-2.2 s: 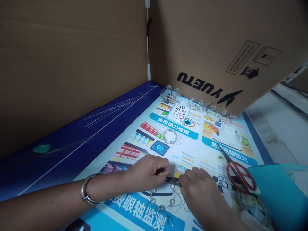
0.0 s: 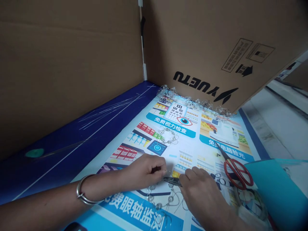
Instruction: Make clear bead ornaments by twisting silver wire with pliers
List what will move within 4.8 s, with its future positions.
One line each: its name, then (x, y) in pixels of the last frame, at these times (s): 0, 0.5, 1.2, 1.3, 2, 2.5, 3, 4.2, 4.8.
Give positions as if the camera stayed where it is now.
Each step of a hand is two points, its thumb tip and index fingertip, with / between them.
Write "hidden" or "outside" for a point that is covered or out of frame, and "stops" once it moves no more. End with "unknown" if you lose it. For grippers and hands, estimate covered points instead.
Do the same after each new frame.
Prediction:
needle-nose pliers: (176, 182) (176, 182) (176, 181) (176, 181) (177, 181) (187, 178) (177, 190) (181, 183) (184, 187)
left hand: (162, 171)/(162, 177) (163, 173)/(163, 180) (166, 175)/(164, 179) (166, 174)/(164, 179) (166, 175)/(163, 180) (160, 169)/(160, 174) (160, 167)/(159, 172) (166, 174)/(163, 180) (167, 177)/(170, 177)
right hand: (184, 184)/(184, 188) (184, 182)/(183, 187) (184, 183)/(183, 186) (183, 183)/(183, 187) (182, 183)/(182, 186) (193, 181)/(194, 184) (186, 191)/(186, 195) (189, 184)/(188, 186) (191, 189)/(191, 190)

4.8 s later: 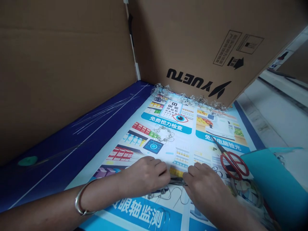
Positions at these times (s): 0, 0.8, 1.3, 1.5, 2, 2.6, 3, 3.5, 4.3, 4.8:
needle-nose pliers: (181, 182) (174, 188) (177, 186) (177, 188) (179, 177) (177, 179) stops
clear bead and silver wire ornament: (158, 189) (154, 185) (152, 188) (153, 187) (157, 187) (156, 189) (156, 189) (154, 190) (152, 189) (151, 188)
left hand: (163, 174)/(166, 173) (163, 170)/(165, 172) (161, 170)/(164, 173) (161, 170)/(161, 173) (162, 172)/(163, 173) (164, 173)/(165, 176) (164, 173)/(163, 177) (162, 174)/(159, 180) (161, 173)/(162, 178) (158, 174)/(160, 181)
right hand: (187, 183)/(187, 184) (183, 188)/(183, 190) (188, 187)/(185, 191) (185, 189)/(185, 192) (185, 180)/(184, 180) (187, 182)/(184, 181) (187, 182)/(183, 181) (186, 181)/(184, 181) stops

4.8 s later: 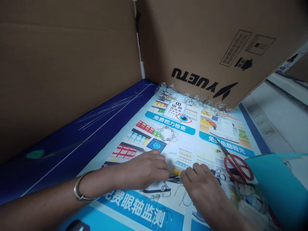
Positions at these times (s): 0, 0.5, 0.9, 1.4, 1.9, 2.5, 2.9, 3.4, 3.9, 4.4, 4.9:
needle-nose pliers: (179, 180) (178, 179) (178, 179) (178, 182) (168, 197) (168, 197) (169, 198) (169, 199) (178, 177) (173, 175) (171, 174)
clear bead and silver wire ornament: (155, 187) (154, 185) (151, 185) (157, 186) (160, 183) (160, 183) (160, 184) (159, 184) (157, 186) (155, 184) (154, 184)
left hand: (162, 174)/(164, 181) (165, 179)/(163, 184) (163, 185)/(163, 188) (160, 171)/(164, 173) (161, 174)/(166, 174) (164, 171)/(164, 173) (164, 168)/(164, 171) (164, 167)/(163, 170) (162, 167)/(162, 171) (158, 169)/(161, 173) (154, 169)/(158, 173)
right hand: (189, 181)/(185, 181) (190, 180)/(185, 181) (191, 181)/(185, 182) (185, 183)/(179, 175) (172, 195)/(164, 184) (172, 196)/(163, 184) (172, 197)/(163, 184) (174, 198)/(163, 186) (182, 177)/(176, 169) stops

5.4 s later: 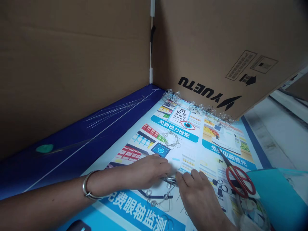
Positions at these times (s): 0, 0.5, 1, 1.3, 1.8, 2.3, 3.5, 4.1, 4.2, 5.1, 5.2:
clear bead and silver wire ornament: (159, 190) (160, 191) (161, 190) (162, 191) (162, 190) (163, 191) (167, 194) stops
left hand: (159, 173)/(162, 178) (161, 174)/(163, 179) (163, 174)/(164, 178) (164, 174)/(164, 179) (166, 173)/(164, 178) (166, 174)/(164, 178) (166, 174)/(165, 178) (164, 174)/(165, 178) (164, 174)/(164, 178) (165, 175)/(165, 179) (166, 174)/(165, 179)
right hand: (185, 185)/(177, 174) (186, 186)/(177, 174) (186, 187)/(178, 174) (185, 186)/(177, 174) (186, 186)/(178, 172) (187, 187)/(178, 173) (186, 189)/(180, 176) (186, 189)/(180, 175) (186, 188)/(180, 174) (188, 189)/(182, 177) (190, 190)/(182, 175)

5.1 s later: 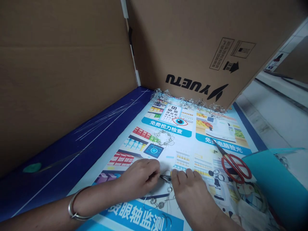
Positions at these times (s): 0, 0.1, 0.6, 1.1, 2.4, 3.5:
needle-nose pliers: (169, 179) (171, 179) (172, 182) (172, 182) (172, 182) (183, 178)
clear bead and silver wire ornament: (161, 192) (160, 192) (152, 192) (153, 193) (158, 193) (154, 189)
right hand: (182, 184)/(175, 173) (184, 184)/(175, 171) (185, 185)/(174, 173) (183, 184)/(174, 173) (186, 188)/(173, 173) (195, 178)/(187, 178)

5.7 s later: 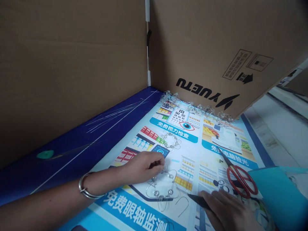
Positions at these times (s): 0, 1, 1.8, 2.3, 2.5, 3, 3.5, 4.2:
needle-nose pliers: (202, 201) (190, 222) (217, 216) (220, 213) (217, 208) (205, 203) (203, 210) (201, 212)
clear bead and silver wire ornament: (163, 184) (163, 177) (163, 177) hidden hidden hidden hidden hidden
short piece of silver wire: hidden (184, 209) (197, 219) (209, 217) (202, 211) (186, 200) (187, 201) (186, 204)
left hand: (162, 167)/(162, 169) (183, 217)/outside (190, 223)/(187, 227) (210, 211)/(209, 215) (202, 199)/(200, 206) (186, 179)/(185, 193) (189, 187)/(188, 203) (192, 190)/(187, 206)
right hand: (211, 206)/(202, 194) (201, 219)/(191, 204) (210, 221)/(204, 213) (214, 222)/(212, 227) (210, 216)/(206, 220) (211, 204)/(205, 194) (213, 211)/(203, 197) (210, 212)/(202, 199)

